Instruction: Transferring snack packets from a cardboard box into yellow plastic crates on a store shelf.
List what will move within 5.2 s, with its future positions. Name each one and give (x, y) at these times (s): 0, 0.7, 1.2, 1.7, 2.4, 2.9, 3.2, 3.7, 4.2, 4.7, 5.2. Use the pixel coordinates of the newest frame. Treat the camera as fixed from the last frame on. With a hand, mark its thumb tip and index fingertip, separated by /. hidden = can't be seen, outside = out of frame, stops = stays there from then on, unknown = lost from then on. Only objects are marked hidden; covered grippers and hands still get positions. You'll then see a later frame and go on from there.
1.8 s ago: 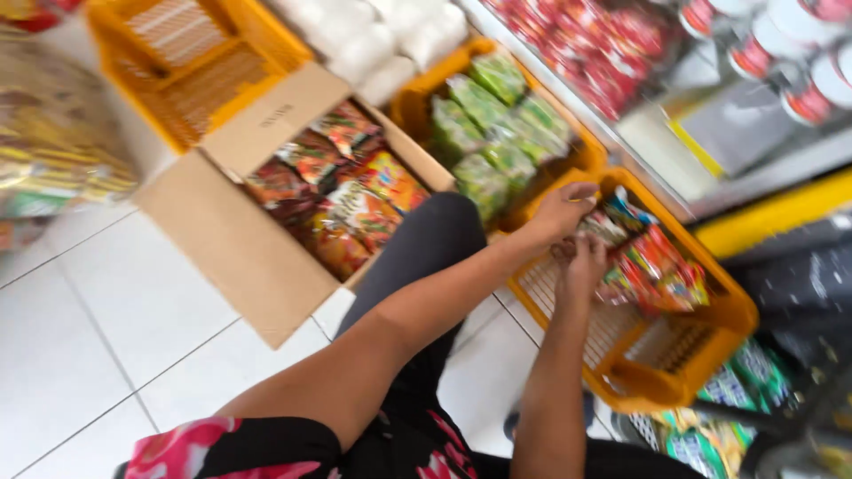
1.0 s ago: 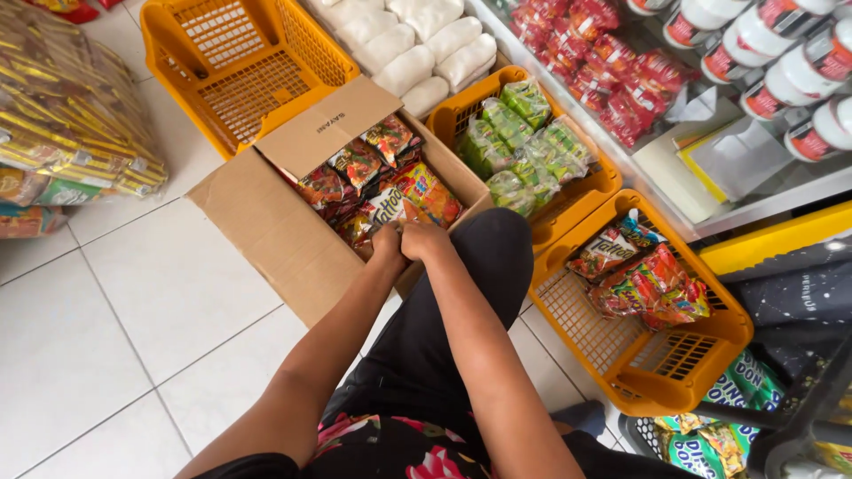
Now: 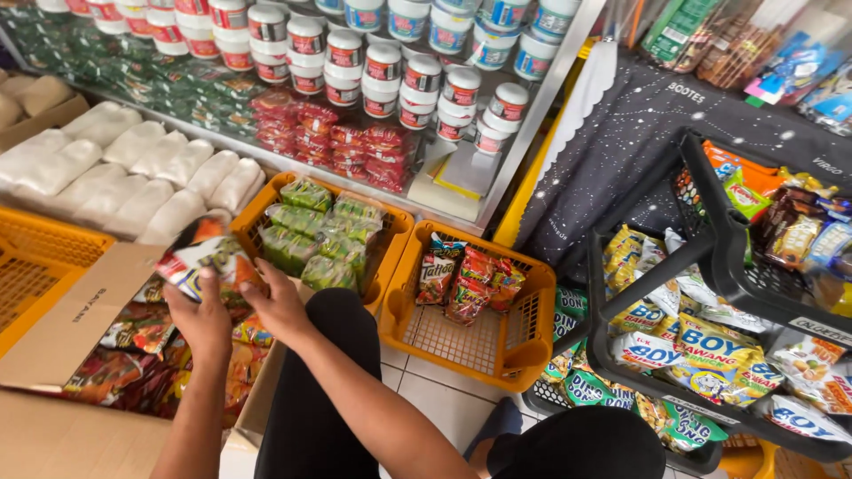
white Tattoos snack packet: (210, 266) (443, 245) (449, 297) (442, 287) (448, 292) (462, 287) (454, 283) stops
yellow Cheepee snack packet: (253, 330) (253, 330) (253, 330) (253, 330) (253, 330) (253, 330) (253, 330) (259, 314) (250, 306) (374, 220) (487, 276)
left hand: (205, 272)/(201, 271) (451, 258)/(440, 255) (441, 285)/(439, 278) (438, 276)/(432, 285) (439, 277)/(435, 279) (449, 244)/(442, 249) (378, 223)/(381, 220) (261, 325)/(268, 322) (258, 309)/(274, 306) (365, 243)/(361, 232) (473, 281)/(476, 282)
right hand: (240, 284)/(257, 256) (458, 263)/(460, 256) (455, 299)/(458, 296) (449, 287)/(457, 280) (447, 296)/(443, 289) (428, 291)/(425, 290) (393, 268)/(390, 260) (268, 316)/(263, 300) (272, 323)/(265, 308) (412, 263)/(424, 243) (491, 305)/(488, 301)

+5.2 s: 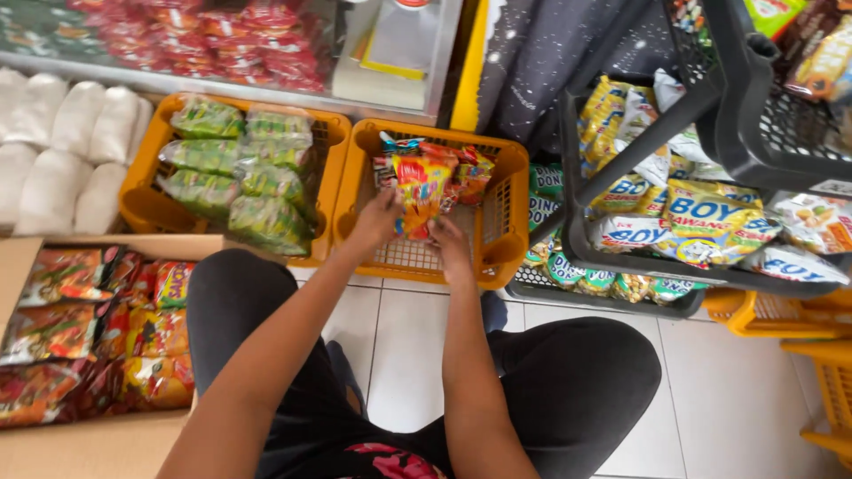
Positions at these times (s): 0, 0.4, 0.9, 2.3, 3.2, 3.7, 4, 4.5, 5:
yellow Cheepee snack packet: (421, 190) (468, 209) (481, 200) (476, 184) (483, 178) stops
open cardboard box: (93, 339) (93, 339) (93, 339) (93, 339) (93, 339) (93, 339) (93, 339) (166, 322) (162, 353)
left hand: (401, 201)/(406, 202) (434, 232)/(430, 210) (450, 225)/(443, 208) (445, 206)/(444, 193) (439, 213)/(444, 206) (313, 230)/(317, 219) (105, 318)/(112, 326) (62, 364)/outside outside
right hand: (431, 223)/(428, 218) (471, 234)/(471, 232) (481, 212)/(487, 212) (465, 205)/(480, 212) (453, 195)/(467, 196) (434, 196)/(441, 182) (435, 197)/(438, 192) (443, 202)/(444, 197) (448, 217)/(451, 211)

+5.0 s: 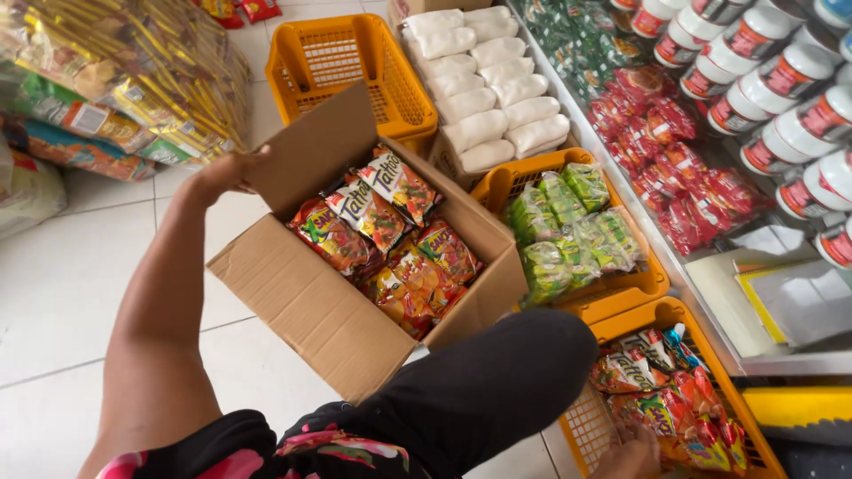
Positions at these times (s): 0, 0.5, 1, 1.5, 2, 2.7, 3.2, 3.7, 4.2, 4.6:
open cardboard box: (383, 242) (360, 255) (361, 251) (400, 252) (394, 214) stops
white Tattoos snack packet: (398, 182) (398, 182) (398, 182) (398, 182) (398, 182) (610, 221) (677, 393) (614, 386) (636, 360) (627, 366)
left hand: (270, 149)/(269, 167) (229, 222)/(232, 239) (289, 188)/(279, 184) (351, 178)/(342, 180) (409, 127)/(405, 119) (586, 221)/(605, 208) (688, 384)/(708, 368) (603, 386)/(607, 361) (628, 356)/(616, 353) (610, 368)/(601, 362)
right hand: (643, 427)/(649, 426) (646, 435)/(640, 421) (637, 443)/(637, 439) (632, 455)/(634, 454) outside (661, 431)/(657, 424) (639, 403)/(661, 404) (605, 396)/(625, 403) (625, 359)/(652, 370) (616, 361)/(638, 371)

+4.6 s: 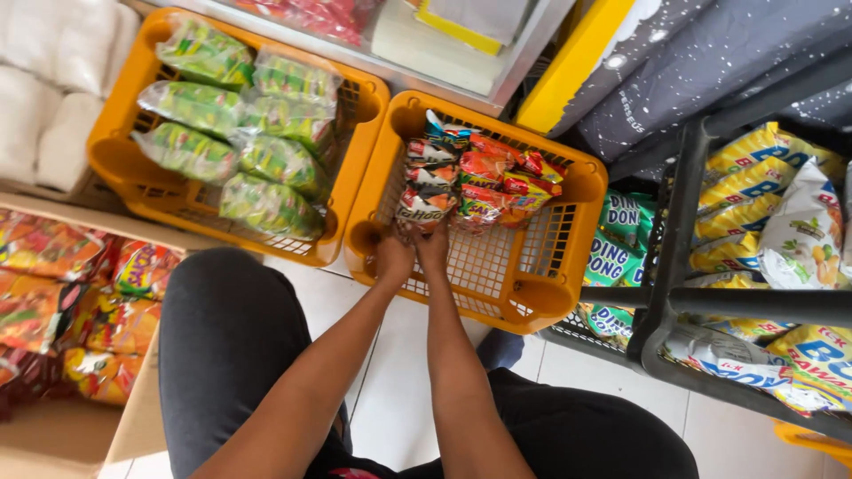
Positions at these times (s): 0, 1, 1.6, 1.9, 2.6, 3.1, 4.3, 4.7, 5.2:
white Tattoos snack packet: (425, 208) (441, 225) stops
white Tattoos snack packet: (27, 313) (44, 328) outside (44, 200) (469, 233) (438, 243) (432, 247) stops
left hand: (409, 234)/(403, 232) (107, 314)/(102, 320) (40, 334)/(49, 341) (93, 294)/(78, 282) (444, 271)/(441, 253) (434, 264)/(427, 245) (146, 293)/(131, 269) (30, 445)/outside (23, 449)/(1, 453)
right hand: (406, 224)/(431, 207) (336, 260)/(337, 253) (357, 257)/(356, 251) (369, 263)/(367, 254) (478, 257)/(479, 250) (447, 253)/(448, 247) (252, 263)/(250, 253) (51, 380)/(59, 351) (44, 403)/(56, 393)

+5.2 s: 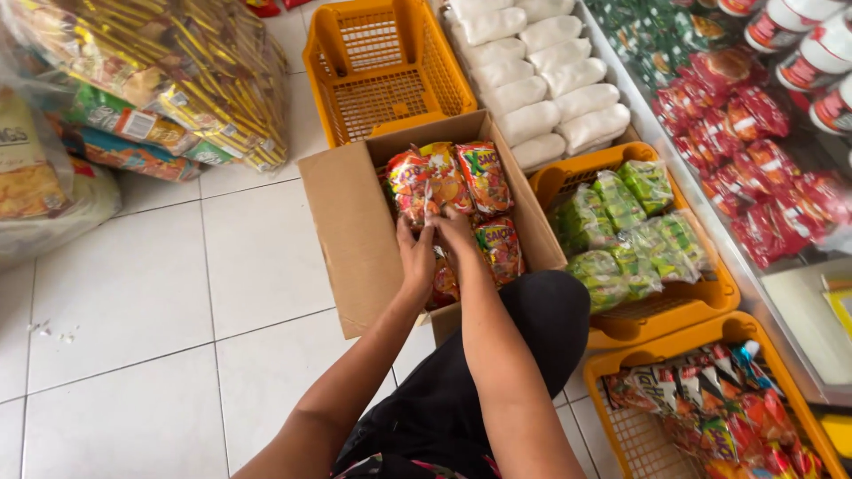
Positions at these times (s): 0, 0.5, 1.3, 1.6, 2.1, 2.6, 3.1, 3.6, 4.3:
red Sakto snack packet: (414, 188) (699, 204) (709, 448) (705, 438) (695, 436) stops
red Sakto snack packet: (485, 177) (485, 177) (485, 177) (485, 177) (485, 177) (485, 177) (485, 177) (495, 178) (679, 223)
left hand: (427, 222)/(404, 210) (663, 245)/(659, 220) (710, 452)/(719, 435) (702, 450)/(722, 428) (691, 451)/(711, 431) (682, 358)/(684, 347) (489, 214)/(482, 207) (509, 207)/(488, 206) (621, 258)/(627, 245)
right hand: (431, 210)/(432, 211) (697, 268)/(714, 245) (720, 464)/(721, 464) (730, 455)/(737, 455) (708, 449)/(719, 453) (760, 417)/(784, 424) (541, 245)/(560, 221) (495, 255)/(506, 228) (679, 289)/(718, 280)

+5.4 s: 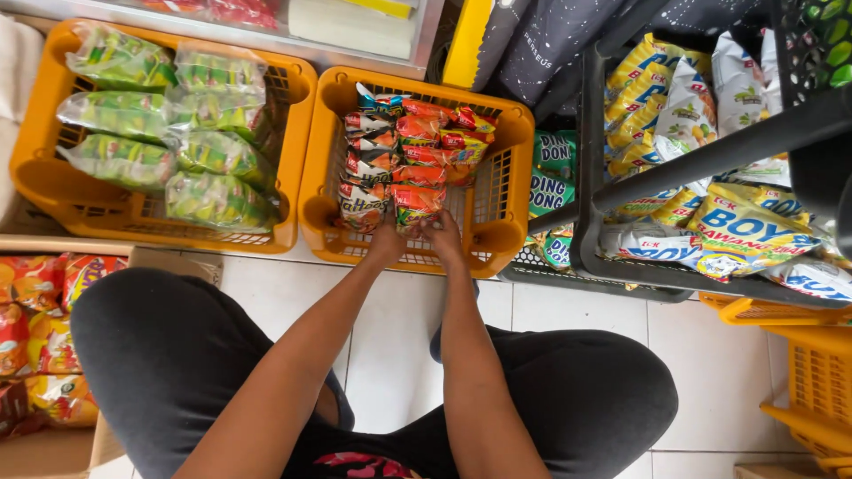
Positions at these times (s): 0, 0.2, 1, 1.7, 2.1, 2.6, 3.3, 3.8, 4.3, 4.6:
red Sakto snack packet: (417, 206) (417, 208) (411, 204) (403, 225) stops
yellow Cheepee snack packet: outside outside outside outside outside outside outside (60, 311) (324, 220) (439, 176)
left hand: (409, 230)/(390, 199) (405, 228)/(397, 201) (383, 232)/(382, 220) (116, 217)/(91, 193) outside outside outside outside (314, 256)/(309, 240) (425, 205)/(419, 190)
right hand: (421, 220)/(428, 206) (419, 222)/(427, 208) (418, 229)/(417, 236) (149, 258)/(145, 251) outside outside outside (90, 364)/(75, 315) (336, 247)/(334, 234) (454, 207)/(461, 197)

